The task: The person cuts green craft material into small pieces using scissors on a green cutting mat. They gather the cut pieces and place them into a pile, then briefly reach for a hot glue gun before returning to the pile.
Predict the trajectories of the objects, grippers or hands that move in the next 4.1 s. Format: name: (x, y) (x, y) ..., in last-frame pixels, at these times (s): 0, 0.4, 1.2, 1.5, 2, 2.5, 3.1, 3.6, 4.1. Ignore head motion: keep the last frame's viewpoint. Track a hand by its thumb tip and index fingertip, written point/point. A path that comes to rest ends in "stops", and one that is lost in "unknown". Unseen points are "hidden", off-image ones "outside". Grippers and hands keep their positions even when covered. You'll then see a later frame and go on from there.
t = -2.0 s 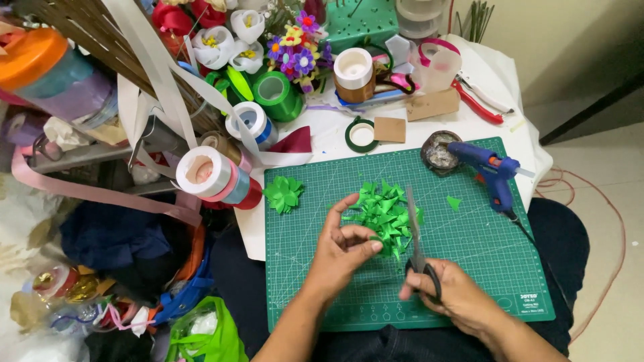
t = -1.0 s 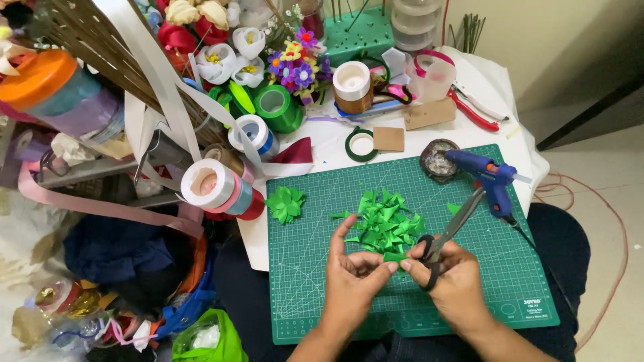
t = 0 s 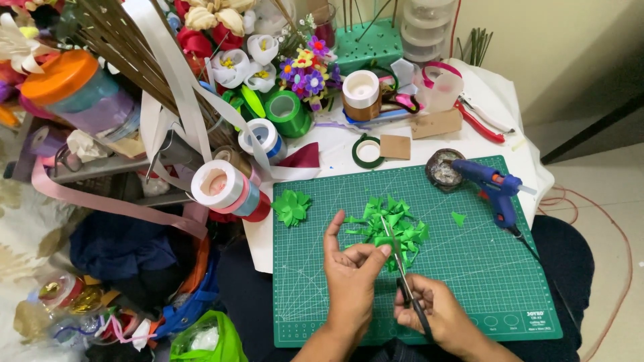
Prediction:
black-handled scissors: (401, 270) (401, 270) (400, 274) (399, 275) (401, 275) (406, 280) (411, 280) (436, 297) (438, 290)
green ribbon leaf cutout: (384, 243) (382, 243) (377, 242) (376, 242) (380, 247) (382, 249) (387, 248) (358, 248) (368, 250)
left hand: (387, 248)/(342, 214) (385, 247)/(341, 212) (378, 245)/(340, 211) (378, 246)/(339, 211) (382, 250)/(345, 208) (384, 254)/(357, 204) (387, 251)/(367, 207) (351, 239)/(363, 236) (354, 241)/(373, 241)
right hand: (395, 315)/(398, 303) (395, 312)/(402, 308) (393, 314)/(408, 314) (393, 315)/(406, 312) (398, 317)/(412, 316) (404, 321)/(424, 320) (412, 313)/(436, 316) (463, 327)/(461, 280) (445, 269)/(454, 269)

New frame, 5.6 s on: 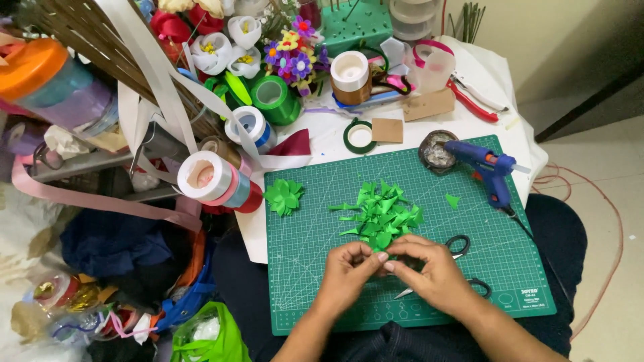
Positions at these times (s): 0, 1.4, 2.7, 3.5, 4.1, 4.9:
black-handled scissors: (439, 269) (439, 269) (460, 232) (474, 225) stops
green ribbon leaf cutout: (380, 244) (284, 197) stops
pile of green ribbon scraps: (383, 213) (383, 213) (408, 244) (385, 240) (393, 246) (384, 245)
left hand: (384, 256)/(377, 263) (280, 203)/(275, 197) (390, 228)/(398, 195) (362, 228)/(373, 193) (347, 234)/(353, 201) (372, 247)/(354, 211)
right hand: (385, 265)/(382, 257) (427, 265)/(421, 236) (462, 239)/(466, 228) (372, 269)/(396, 200) (388, 273)/(390, 215) (372, 230)/(379, 186)

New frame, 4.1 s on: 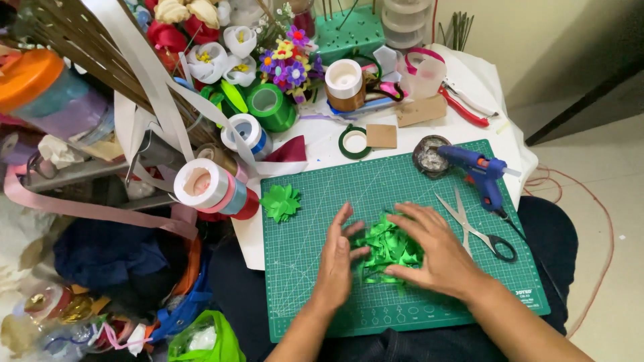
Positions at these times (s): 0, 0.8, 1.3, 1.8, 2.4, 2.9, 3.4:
pile of green ribbon scraps: (387, 248) (379, 248) (383, 254) (378, 251) (366, 249) (350, 258) (359, 247)
left hand: (343, 237)/(348, 205) (367, 250)/(349, 215) (375, 274)/(361, 232) (370, 264)/(357, 221) (360, 264)/(332, 229) (323, 262)/(307, 242) (302, 252)/(283, 230)
right hand: (383, 275)/(385, 218) (367, 234)/(374, 190) (370, 290)/(387, 222) (366, 284)/(378, 219) (350, 277)/(349, 232) (361, 269)/(354, 257) (350, 240)/(365, 248)

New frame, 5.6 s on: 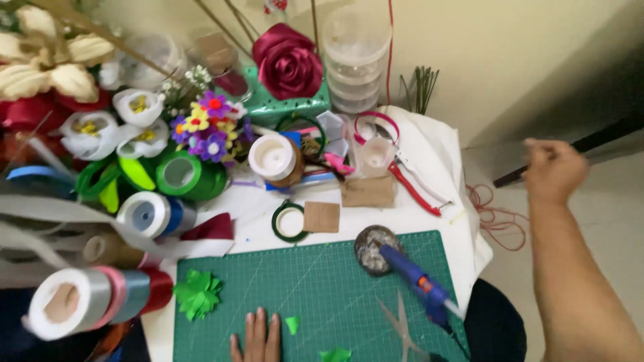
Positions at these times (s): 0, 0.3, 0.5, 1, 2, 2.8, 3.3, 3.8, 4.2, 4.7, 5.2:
small green ribbon triangle: (292, 324) (292, 324) hidden hidden hidden outside outside hidden hidden hidden hidden
crumpled green ribbon offcut: (335, 355) (335, 355) (335, 355) (340, 357) outside outside outside (330, 345) (323, 345) outside outside
left hand: (272, 341)/(275, 312) outside/(275, 311) outside/(295, 318) outside outside outside/(314, 361) outside outside outside outside outside
right hand: (538, 145)/(533, 148) (569, 349)/(600, 315) outside outside/(338, 347) outside outside outside outside/(324, 339) (324, 359)/(324, 361) outside outside

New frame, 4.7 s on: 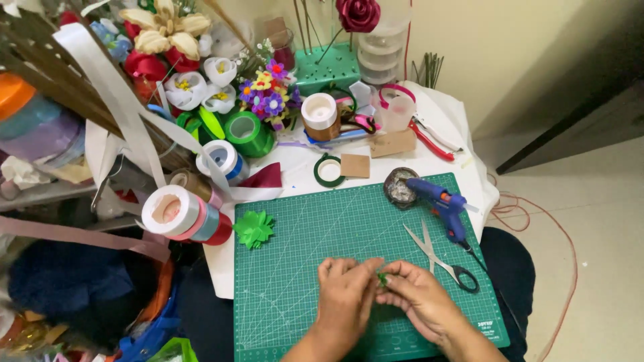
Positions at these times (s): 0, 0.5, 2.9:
crumpled green ribbon offcut: (382, 279) (433, 314) hidden
left hand: (375, 276)/(382, 260) (429, 299)/(417, 266) (186, 291)/(235, 252)
right hand: (385, 279)/(382, 275) (439, 304)/(435, 300) (266, 319)/(243, 278)

